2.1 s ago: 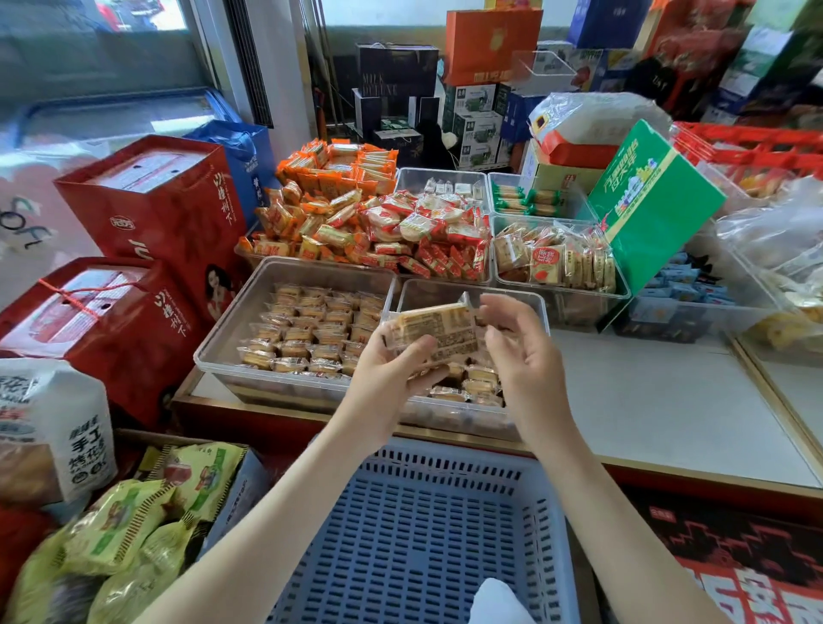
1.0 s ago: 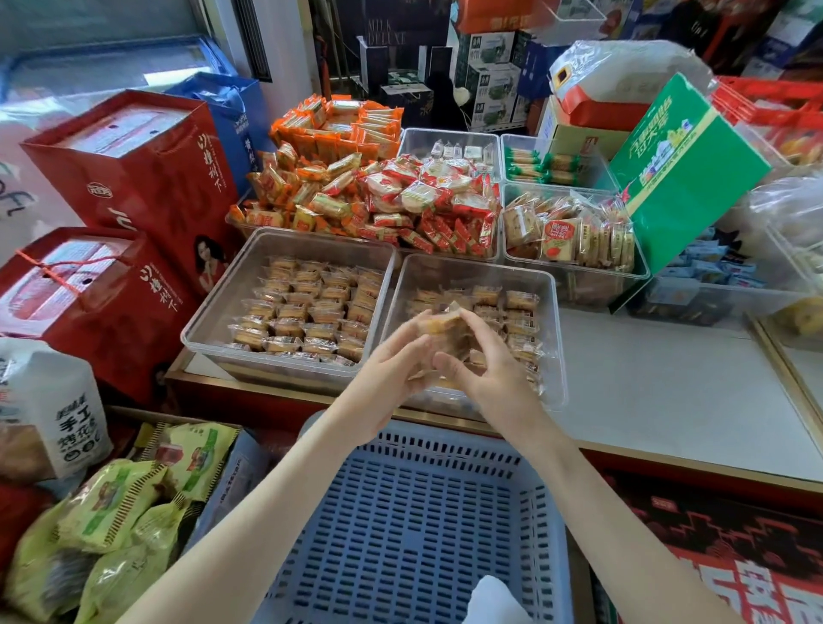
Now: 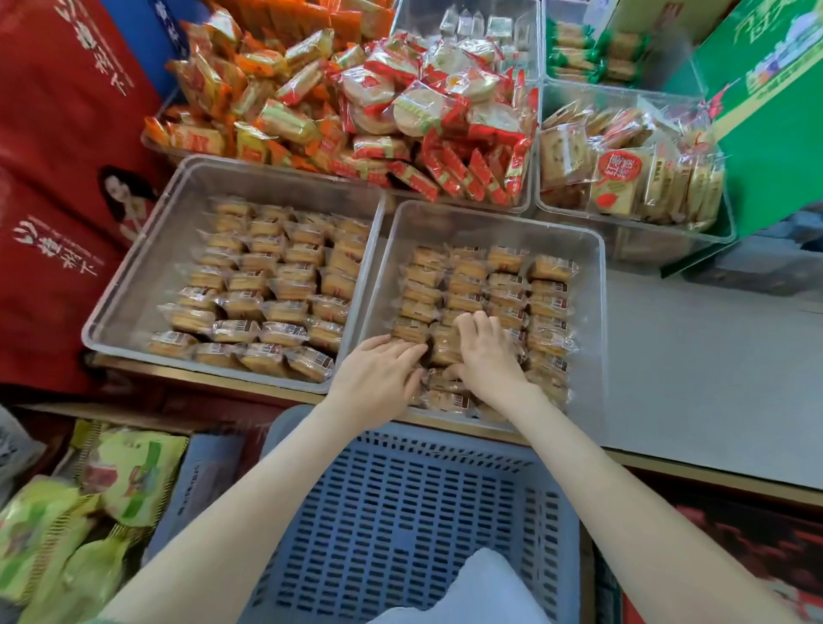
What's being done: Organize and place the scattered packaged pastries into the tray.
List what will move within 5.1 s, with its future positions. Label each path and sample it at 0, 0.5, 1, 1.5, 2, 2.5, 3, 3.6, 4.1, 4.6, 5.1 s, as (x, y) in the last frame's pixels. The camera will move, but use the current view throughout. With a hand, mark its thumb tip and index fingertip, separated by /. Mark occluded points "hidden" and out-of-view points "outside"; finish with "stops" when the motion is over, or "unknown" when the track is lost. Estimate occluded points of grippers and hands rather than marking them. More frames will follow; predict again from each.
clear-wrapped golden pastry: (444, 381) (459, 371) (477, 360) (550, 391) (604, 546) (578, 554) (432, 526) (424, 464) (476, 379) (457, 377) (443, 380)
left hand: (421, 369)/(417, 354) (425, 365)/(433, 335) (428, 362)/(431, 340) (484, 395)/(480, 383) (481, 580)/(514, 493) outside/(444, 454) (425, 536)/(411, 448) (410, 484)/(403, 410) (451, 366)/(468, 333) (412, 381)/(404, 378) (413, 378)/(405, 366)
right hand: (446, 363)/(453, 322) (432, 375)/(427, 350) (493, 329)/(493, 337) (648, 379)/(622, 378) (740, 491)/(714, 514) (718, 524)/(694, 505) (563, 523)/(562, 471) (519, 448)/(499, 461) (435, 402)/(469, 329) (461, 388)/(445, 350) (449, 403)/(433, 380)

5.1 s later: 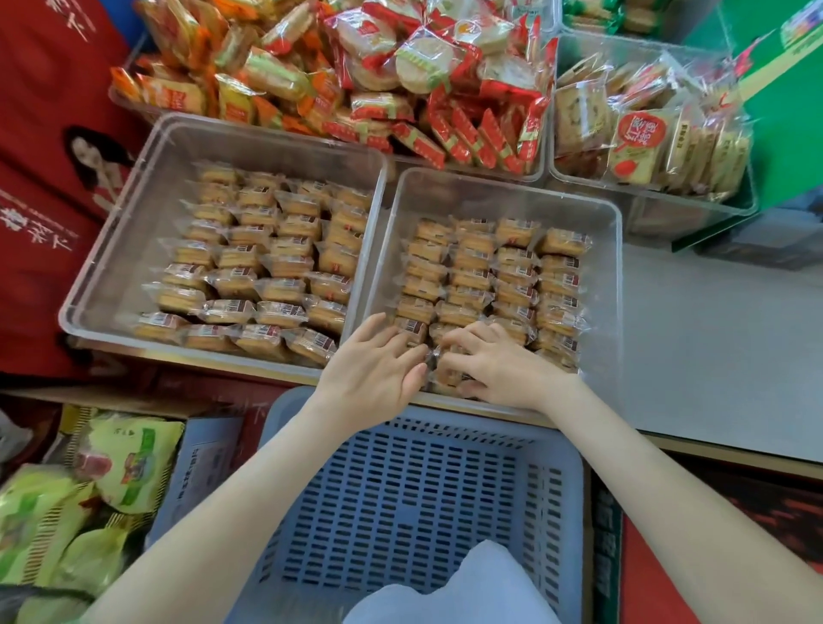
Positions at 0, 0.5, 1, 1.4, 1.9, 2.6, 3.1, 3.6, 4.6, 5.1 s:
clear-wrapped golden pastry: (445, 385) (445, 385) (551, 301) (745, 389) outside outside (493, 515) (447, 439) (452, 369) (461, 381)
left hand: (420, 360)/(410, 347) (421, 360)/(413, 354) (513, 299)/(510, 280) (585, 331)/(582, 319) (575, 406)/(604, 360) unknown
right hand: (456, 384)/(439, 361) (456, 372)/(454, 355) (632, 277)/(623, 297) outside/(810, 324) outside (695, 545)/(621, 532) (616, 470)/(581, 389) (525, 398)/(522, 424) (455, 377)/(441, 362) (530, 242)/(519, 209)

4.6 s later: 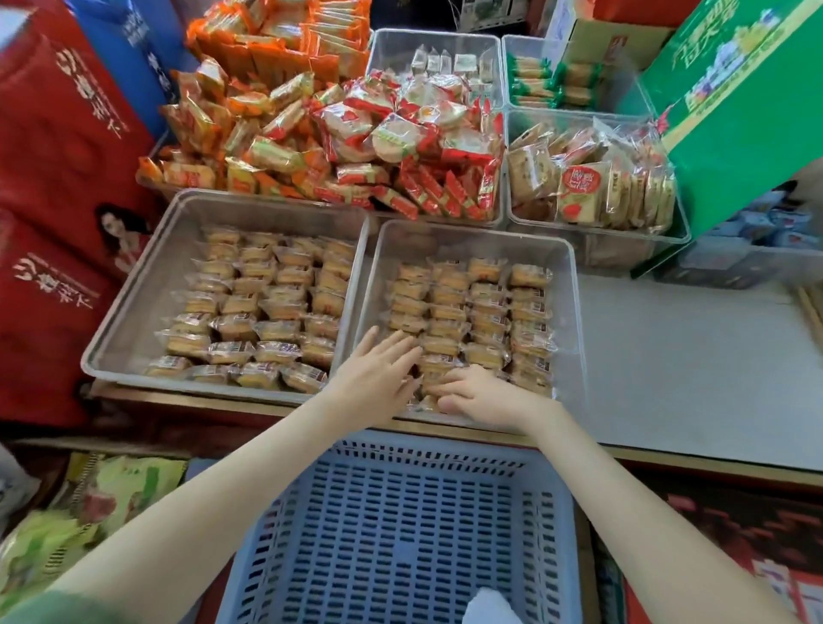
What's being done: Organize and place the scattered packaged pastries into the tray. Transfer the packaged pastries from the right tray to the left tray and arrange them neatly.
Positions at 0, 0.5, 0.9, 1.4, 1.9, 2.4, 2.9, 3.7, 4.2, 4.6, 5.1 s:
clear-wrapped golden pastry: (486, 270) (484, 262) (491, 259) (500, 276) (499, 361) (526, 395) (578, 376) (592, 361) stops
clear-wrapped golden pastry: hidden hidden hidden hidden hidden hidden hidden (506, 292) (494, 283) (521, 283) (525, 357)
left hand: (417, 377)/(415, 348) (456, 307)/(452, 265) (460, 307)/(455, 276) (467, 275)/(463, 275) (441, 335)/(424, 343) (502, 361)/(505, 337) (629, 355)/(553, 346) (476, 343)/(467, 299) (464, 328)/(458, 291) (494, 295)/(472, 267) (477, 335)/(458, 330)
right hand: (437, 399)/(425, 388) (497, 277)/(485, 249) (505, 270)/(498, 253) (528, 265)/(528, 255) (556, 334)/(558, 341) (581, 399)/(572, 419) (573, 387)/(568, 358) (613, 303)/(621, 282) (511, 309)/(505, 296) (564, 264)/(556, 262) (596, 321)/(573, 334)

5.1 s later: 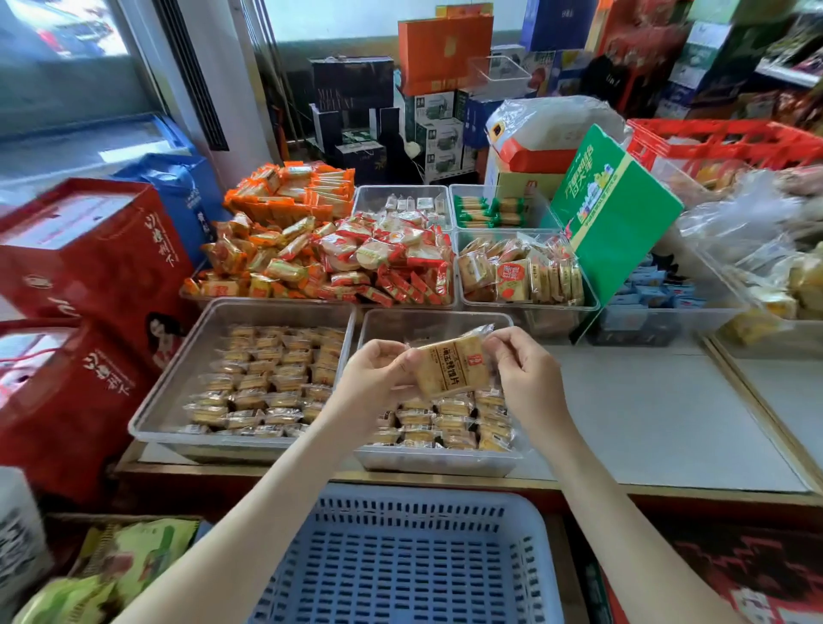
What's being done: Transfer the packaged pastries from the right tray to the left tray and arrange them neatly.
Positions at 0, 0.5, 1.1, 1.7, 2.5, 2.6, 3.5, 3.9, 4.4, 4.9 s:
clear-wrapped golden pastry: (453, 365) (469, 387) (473, 399) (453, 387) (403, 370) (408, 363) (425, 347) (447, 318) (451, 343) (444, 341)
left hand: (419, 351)/(412, 356) (435, 396)/(428, 393) (428, 401)/(422, 402) (434, 383)/(417, 355) (393, 355)/(406, 347) (400, 351)/(409, 342) (423, 341)/(426, 344) (427, 326)/(431, 329) (432, 364)/(423, 335) (433, 364)/(424, 336)
right hand: (492, 339)/(479, 347) (516, 356)/(497, 365) (522, 369)/(501, 377) (487, 353)/(473, 363) (436, 358)/(427, 351) (439, 354)/(432, 344) (455, 338)/(450, 336) (446, 326)/(450, 306) (471, 354)/(462, 339) (447, 368)/(447, 353)

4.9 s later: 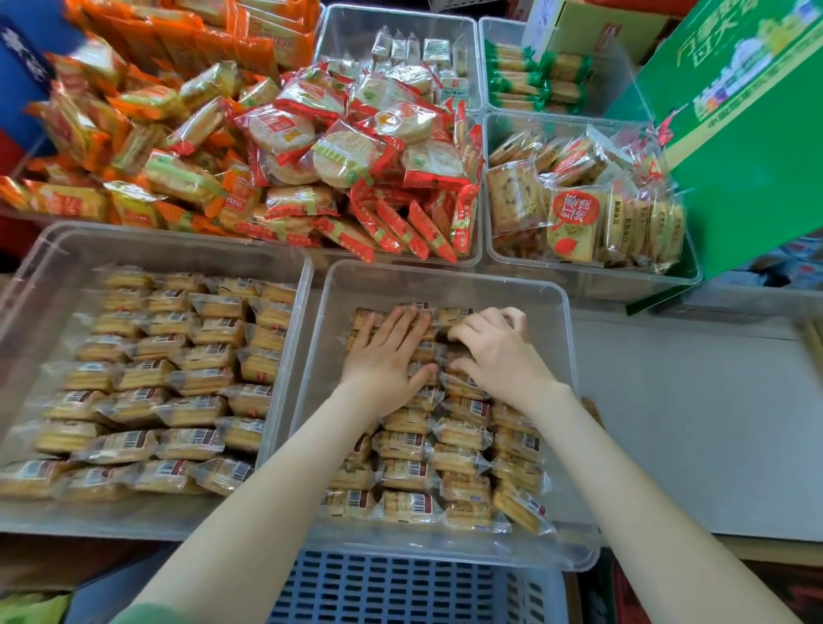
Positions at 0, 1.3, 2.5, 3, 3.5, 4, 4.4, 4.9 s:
clear-wrapped golden pastry: (460, 358) outside outside outside (442, 613) (408, 458) (420, 379) (476, 332)
left hand: (434, 356)/(424, 306) outside unknown
right hand: (455, 361)/(457, 337) outside/(594, 618) outside outside/(582, 578) (534, 574)/(510, 586) (474, 453)/(464, 440) (449, 396)/(453, 372) (482, 343)/(484, 312)

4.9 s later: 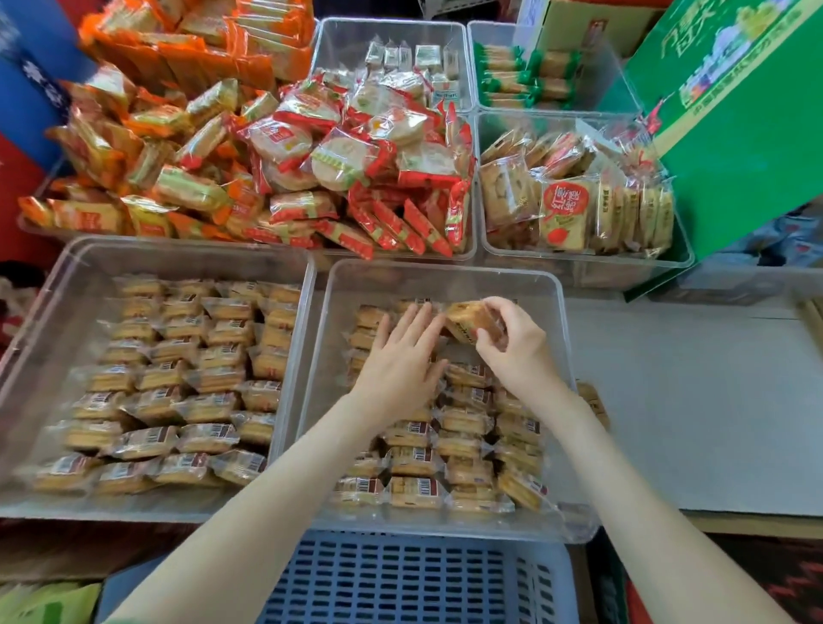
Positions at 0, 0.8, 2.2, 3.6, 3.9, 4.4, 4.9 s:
clear-wrapped golden pastry: (473, 322) (458, 333) hidden hidden hidden hidden hidden
clear-wrapped golden pastry: (467, 374) (467, 374) (519, 520) outside outside outside outside
left hand: (447, 353)/(440, 304) (440, 361)/(431, 311) (473, 557)/(438, 528) outside outside/(428, 623) outside outside
right hand: (480, 332)/(481, 303) (481, 348)/(471, 327) (601, 520)/(610, 534) outside outside outside outside

